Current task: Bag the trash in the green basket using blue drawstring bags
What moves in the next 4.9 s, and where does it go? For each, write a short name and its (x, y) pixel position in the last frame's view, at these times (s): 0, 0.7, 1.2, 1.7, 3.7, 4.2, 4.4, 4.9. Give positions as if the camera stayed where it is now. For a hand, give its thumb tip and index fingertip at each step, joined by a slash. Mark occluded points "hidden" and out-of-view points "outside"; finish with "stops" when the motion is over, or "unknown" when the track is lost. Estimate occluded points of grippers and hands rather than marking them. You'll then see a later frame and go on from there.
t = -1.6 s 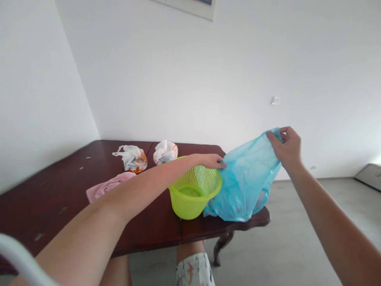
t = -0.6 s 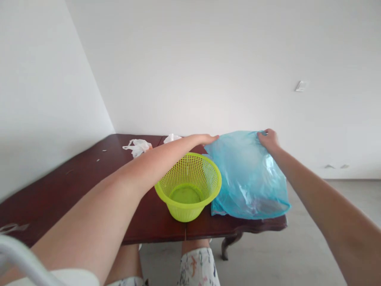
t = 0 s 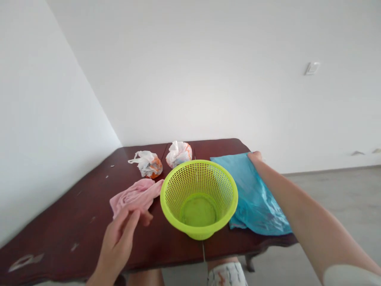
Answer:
blue drawstring bag: (255, 195) (260, 194) (252, 180) (251, 145) outside outside outside outside
left hand: (140, 210)/(145, 216) (142, 239)/(146, 241) stops
right hand: (245, 153)/(248, 154) (248, 173)/(251, 171) (246, 148)/(250, 149) (278, 102)/(276, 106) outside outside outside outside

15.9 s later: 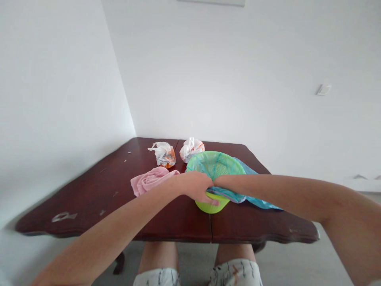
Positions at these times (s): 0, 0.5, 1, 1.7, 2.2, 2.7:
blue drawstring bag: (215, 171) (214, 175) (213, 179) (212, 185) (209, 184) (207, 183)

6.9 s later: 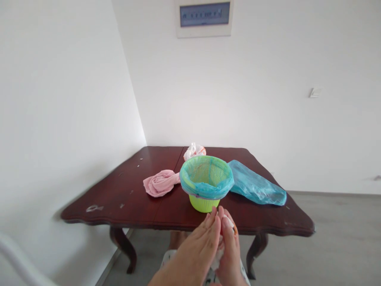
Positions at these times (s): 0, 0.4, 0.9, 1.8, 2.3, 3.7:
blue drawstring bag: (207, 178) (207, 178) (207, 178) (206, 175) (207, 175) (206, 154)
crumpled white and orange plastic bag: (225, 236) (237, 163) (203, 180) (203, 180) hidden hidden
left hand: (222, 259)/(219, 223) (181, 259)/(192, 236) (176, 214)/(181, 208) (195, 183)/(197, 182) (187, 166)/(182, 173) (181, 145)/(176, 152)
right hand: (222, 223)/(215, 223) (248, 162)/(240, 154) (244, 187)/(240, 187) (225, 193)/(220, 192) (232, 170)/(235, 175) (236, 136)/(240, 136)

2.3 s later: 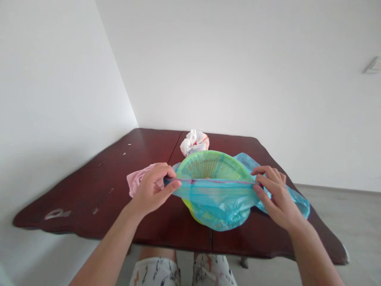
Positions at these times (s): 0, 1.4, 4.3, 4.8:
blue drawstring bag: (214, 195) (216, 163) (218, 163) (218, 166)
left hand: (181, 180)/(173, 186) (172, 141)/(164, 151) (166, 104)/(183, 100) (227, 154)/(226, 152)
right hand: (253, 184)/(255, 191) (273, 131)/(278, 132) unknown

